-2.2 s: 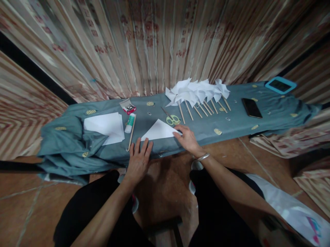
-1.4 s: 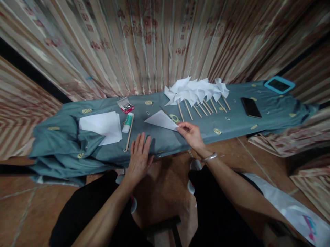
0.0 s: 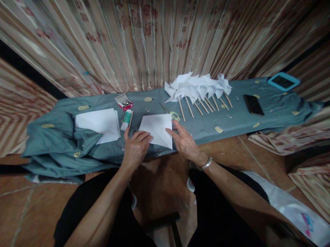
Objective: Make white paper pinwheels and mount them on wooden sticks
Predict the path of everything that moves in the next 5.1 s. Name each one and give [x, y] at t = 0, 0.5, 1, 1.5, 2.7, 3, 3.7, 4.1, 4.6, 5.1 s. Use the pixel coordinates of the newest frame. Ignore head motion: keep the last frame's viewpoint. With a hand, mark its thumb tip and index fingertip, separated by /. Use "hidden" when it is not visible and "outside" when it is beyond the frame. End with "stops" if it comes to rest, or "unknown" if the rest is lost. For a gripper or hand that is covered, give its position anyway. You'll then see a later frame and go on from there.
white square paper sheet: [157, 129] [161, 135] [158, 135] [157, 135] [154, 131] stops
left hand: [149, 140]/[154, 138] [150, 147]/[155, 144] [148, 146]/[150, 145] [142, 147]/[143, 148] [160, 151]/[159, 136] stops
right hand: [176, 137]/[165, 130] [176, 141]/[168, 139] [171, 136]/[172, 140] [169, 133]/[173, 137] [165, 129]/[168, 132] stops

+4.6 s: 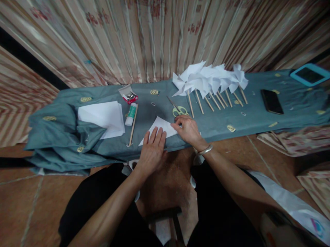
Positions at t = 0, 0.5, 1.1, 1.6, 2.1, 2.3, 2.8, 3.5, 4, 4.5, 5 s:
left hand: [166, 150]/[165, 133] [165, 150]/[165, 133] [163, 148]/[165, 133] [162, 148]/[165, 133] [163, 149]/[165, 133] [161, 150]/[164, 133] [153, 153]/[157, 137] [146, 160]/[149, 142] [145, 160]/[150, 142] [143, 163]/[146, 145] [143, 165]/[146, 146]
right hand: [172, 124]/[174, 128] [172, 124]/[173, 127] [168, 134]/[172, 120] [176, 131]/[179, 119] [187, 129]/[189, 118] [187, 130]/[188, 118] [186, 130]/[187, 119] [183, 131]/[183, 118] [175, 131]/[176, 119] [186, 129]/[186, 118] [188, 128]/[182, 121]

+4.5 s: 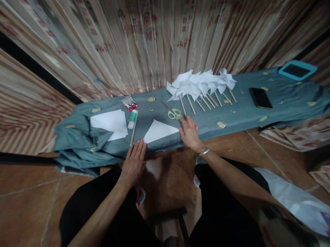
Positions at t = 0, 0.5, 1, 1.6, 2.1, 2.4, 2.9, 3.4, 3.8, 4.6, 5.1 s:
white square paper sheet: [158, 131] [158, 131] [158, 131] [156, 130] [156, 129] [154, 122] [160, 114] [161, 118] [156, 117] [148, 114] [149, 112]
left hand: [144, 160]/[146, 144] [145, 161]/[146, 144] [146, 161]/[146, 144] [147, 160]/[146, 144] [147, 159]/[144, 143] [145, 141]/[131, 125] [140, 118]/[144, 121] [159, 128]/[159, 134] [149, 122]/[148, 123] [140, 118]/[139, 118] [141, 117]/[139, 117]
right hand: [180, 128]/[180, 119] [182, 127]/[176, 122] [179, 117]/[173, 116] [164, 132]/[165, 123] [168, 124]/[167, 124] [169, 121]/[169, 121] [177, 117]/[176, 117] [177, 117]/[177, 117] [180, 113]/[178, 109] [173, 116]/[173, 114] [176, 119]/[174, 116]

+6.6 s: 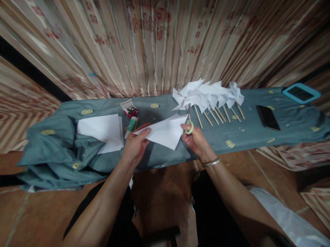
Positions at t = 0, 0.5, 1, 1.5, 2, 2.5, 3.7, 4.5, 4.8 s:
white square paper sheet: [165, 131] [157, 122] [143, 115] [146, 115] [147, 116] [148, 117] [151, 121] stops
green-handled scissors: [189, 123] [182, 130] [167, 158] stops
left hand: [153, 129]/[150, 125] [148, 126]/[143, 122] [135, 121]/[130, 116] [139, 122]/[135, 118] [139, 122]/[135, 118] [140, 122]/[134, 118] [144, 125]/[140, 120] stops
right hand: [180, 126]/[186, 126] [179, 128]/[178, 129] [170, 163]/[163, 158] [168, 165]/[162, 159] [167, 165]/[162, 159] [166, 166]/[161, 159] [166, 163]/[161, 158] stops

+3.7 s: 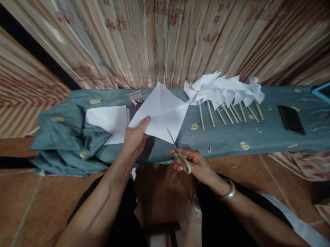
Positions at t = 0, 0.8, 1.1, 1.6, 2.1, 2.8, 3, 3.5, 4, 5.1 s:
white square paper sheet: [161, 114] [163, 115] [163, 115] [165, 117] [166, 118] [167, 119] [167, 119] [168, 119] [166, 118] [173, 133]
green-handled scissors: [177, 152] [178, 152] [178, 152] [179, 151] [179, 151] [179, 150] [180, 151] [179, 151] [178, 152] [211, 130]
left hand: [153, 117]/[149, 112] [155, 119]/[150, 114] [155, 119]/[151, 114] [157, 120]/[153, 115] [158, 121]/[153, 117] [159, 122]/[154, 117] [160, 122]/[154, 117] [160, 122]/[154, 117] [159, 122]/[153, 117] [164, 131]/[159, 127]
right hand: [174, 160]/[169, 154] [175, 160]/[169, 153] [175, 160]/[170, 154] [175, 158]/[170, 154] [175, 157]/[169, 155] [175, 157]/[169, 155] [176, 157]/[169, 155] [175, 157]/[170, 155] [175, 157]/[169, 156] [198, 141]/[202, 126]

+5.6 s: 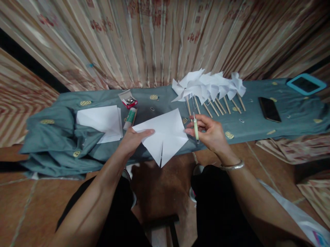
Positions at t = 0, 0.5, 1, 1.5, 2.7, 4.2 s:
white square paper sheet: [164, 134] [172, 115] [154, 115] [140, 104] stops
green-handled scissors: [195, 122] [193, 115] [179, 115] [165, 133] [159, 146] [158, 146]
left hand: [157, 132]/[152, 130] [144, 118]/[155, 119] [162, 125]/[157, 122] [148, 116]/[142, 113] [149, 118]/[144, 115] [148, 117]/[143, 115]
right hand: [184, 132]/[187, 120] [180, 123]/[187, 116] [166, 122]/[172, 115] [157, 141]/[158, 136] [152, 152]/[152, 151] [149, 155]/[153, 152]

